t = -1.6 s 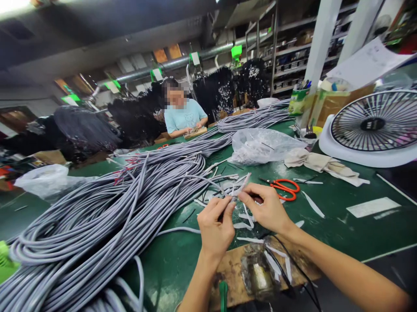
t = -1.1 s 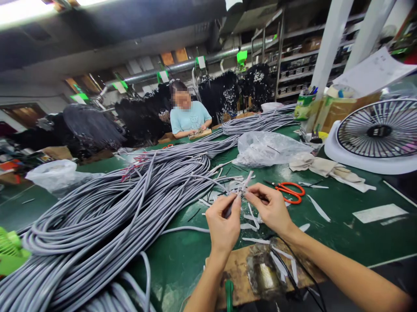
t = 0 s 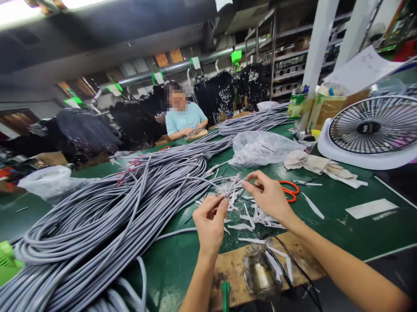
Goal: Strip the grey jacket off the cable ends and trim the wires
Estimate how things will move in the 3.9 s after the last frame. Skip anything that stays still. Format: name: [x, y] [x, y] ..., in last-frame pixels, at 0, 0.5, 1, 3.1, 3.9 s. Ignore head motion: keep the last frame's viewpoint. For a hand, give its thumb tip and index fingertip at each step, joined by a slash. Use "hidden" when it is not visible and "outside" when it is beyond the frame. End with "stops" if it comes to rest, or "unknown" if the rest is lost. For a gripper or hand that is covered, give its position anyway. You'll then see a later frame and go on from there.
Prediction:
grey cable: [220, 201] [226, 203] [227, 204] [236, 208] [227, 204]
left hand: [229, 201]/[231, 196] [227, 205]/[229, 195] [232, 205]/[235, 197] [245, 217]/[245, 226] [222, 192]/[227, 198]
right hand: [244, 184]/[247, 184] [243, 201]/[241, 202] [236, 202]/[238, 210] unknown

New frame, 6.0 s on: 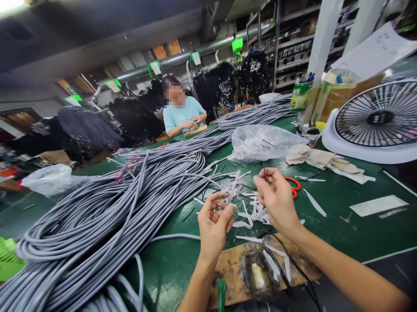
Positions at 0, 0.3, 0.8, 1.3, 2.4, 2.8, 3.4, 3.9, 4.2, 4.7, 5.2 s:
grey cable: [229, 202] [231, 202] [229, 201] [211, 207] [225, 205] [227, 201] [232, 203] [233, 204] [230, 203] [226, 203] [227, 214]
thin black tube: hidden [254, 189] [248, 190] [247, 195] [254, 206] [258, 212] [254, 210] [248, 216] [252, 208] [260, 194] hidden
left hand: [233, 204]/[228, 196] [238, 205]/[230, 195] [230, 203]/[229, 194] [197, 192]/[205, 201] [226, 209]/[228, 200] [230, 206]/[233, 201] [238, 207]/[230, 202] [238, 206]/[232, 200] [233, 207]/[234, 201] [230, 206]/[224, 214] [216, 201]/[223, 207]

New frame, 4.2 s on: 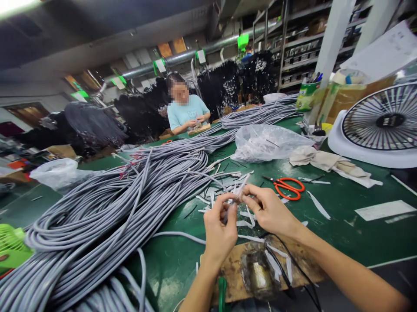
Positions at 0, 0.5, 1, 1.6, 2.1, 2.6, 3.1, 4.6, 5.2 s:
grey cable: [233, 201] [229, 202] [229, 212] [221, 212] [226, 215] [231, 201] [239, 215] [225, 199] [218, 226]
thin black tube: [255, 208] [263, 194] hidden hidden hidden hidden hidden [264, 191] hidden
left hand: [236, 206]/[237, 199] [233, 204]/[227, 212] [219, 199]/[226, 205] [198, 196]/[213, 190] [211, 205]/[217, 189] [229, 203]/[235, 192] [249, 213]/[255, 216] [232, 201]/[238, 197] [229, 222]/[237, 226]
right hand: [243, 197]/[241, 203] [236, 200]/[234, 192] [239, 203]/[234, 208] [240, 198]/[238, 203] [230, 211]/[228, 203] [241, 188]/[240, 194] [239, 196]/[239, 201] [252, 191]/[259, 202] [273, 167]/[275, 176]

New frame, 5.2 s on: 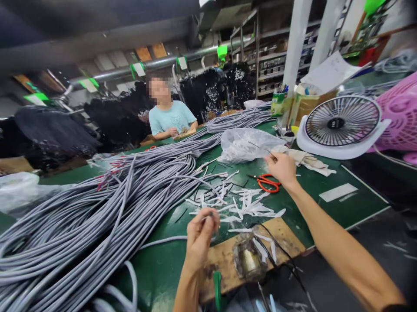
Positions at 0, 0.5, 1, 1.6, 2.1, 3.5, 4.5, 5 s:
grey cable: [210, 221] [213, 204] [215, 206] [215, 203] [221, 201] [202, 211] [202, 211] [210, 244]
red-handled scissors: [265, 182] [260, 184] [243, 181] [249, 189] [244, 187] [236, 201] [236, 209] [251, 182]
left hand: [219, 216]/[227, 219] [216, 203]/[217, 192] [216, 207]/[224, 210] [221, 205]/[224, 197] [227, 200]/[223, 188] [211, 207]/[212, 210] [214, 203]/[204, 195] [209, 237]/[215, 235]
right hand: [255, 167]/[258, 175] [266, 186]/[265, 179] [242, 186]/[241, 183] [233, 197]/[249, 198] [228, 196]/[237, 195] [229, 206]/[236, 202] [237, 204]/[239, 211] [251, 181]/[255, 184]

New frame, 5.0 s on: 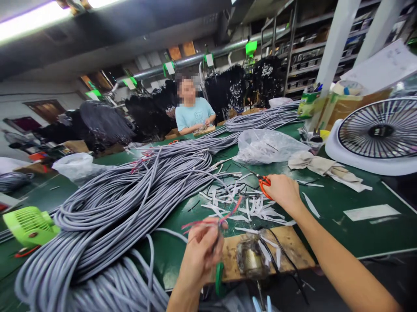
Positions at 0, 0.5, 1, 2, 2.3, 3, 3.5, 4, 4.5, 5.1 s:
grey cable: hidden hidden [168, 231] [247, 171] [252, 178] [264, 182] [256, 180] [255, 184] [245, 179] [252, 186]
red-handled scissors: [264, 184] [276, 188] [279, 186] [286, 180] stops
thin black tube: hidden hidden hidden hidden [301, 169] [290, 171] [280, 173] hidden hidden hidden
left hand: [216, 227]/[222, 227] outside [181, 216]/[175, 221] [246, 173]/[247, 171] [247, 184]/[250, 184] [267, 183]/[271, 184] [257, 183]/[259, 177] [257, 186]/[260, 179] [251, 182]/[253, 179] [257, 186]/[257, 181]
right hand: [265, 182]/[269, 186] [279, 187]/[280, 185] [268, 192]/[266, 192] [263, 174]/[261, 174] [276, 163]/[269, 166] [271, 169]/[271, 174] [276, 175]/[270, 174] [268, 182]/[265, 186] [258, 210]/[256, 216] [267, 184]/[267, 189]

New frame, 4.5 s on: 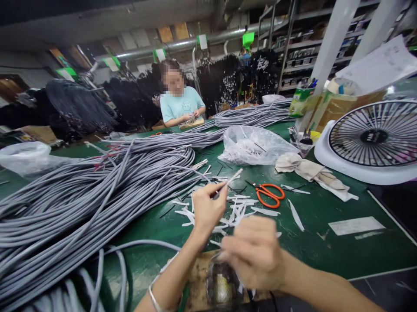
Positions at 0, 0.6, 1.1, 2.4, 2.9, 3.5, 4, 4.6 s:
grey cable: [223, 186] [230, 196] [234, 196] [242, 202] [235, 195] [236, 195] [236, 200] [233, 206]
left hand: [229, 190]/[233, 187] [235, 198]/[236, 191] [234, 201]/[239, 194] [242, 202]/[249, 211] [233, 196]/[239, 202] [234, 196]/[237, 207] [237, 204]/[240, 202] [239, 210]/[243, 204]
right hand: [231, 235]/[229, 240] [247, 195]/[247, 201] [242, 197]/[247, 212] [258, 184]/[251, 194] [252, 197]/[249, 203] [253, 192]/[252, 200] [247, 202]/[252, 208] [246, 204]/[251, 208]

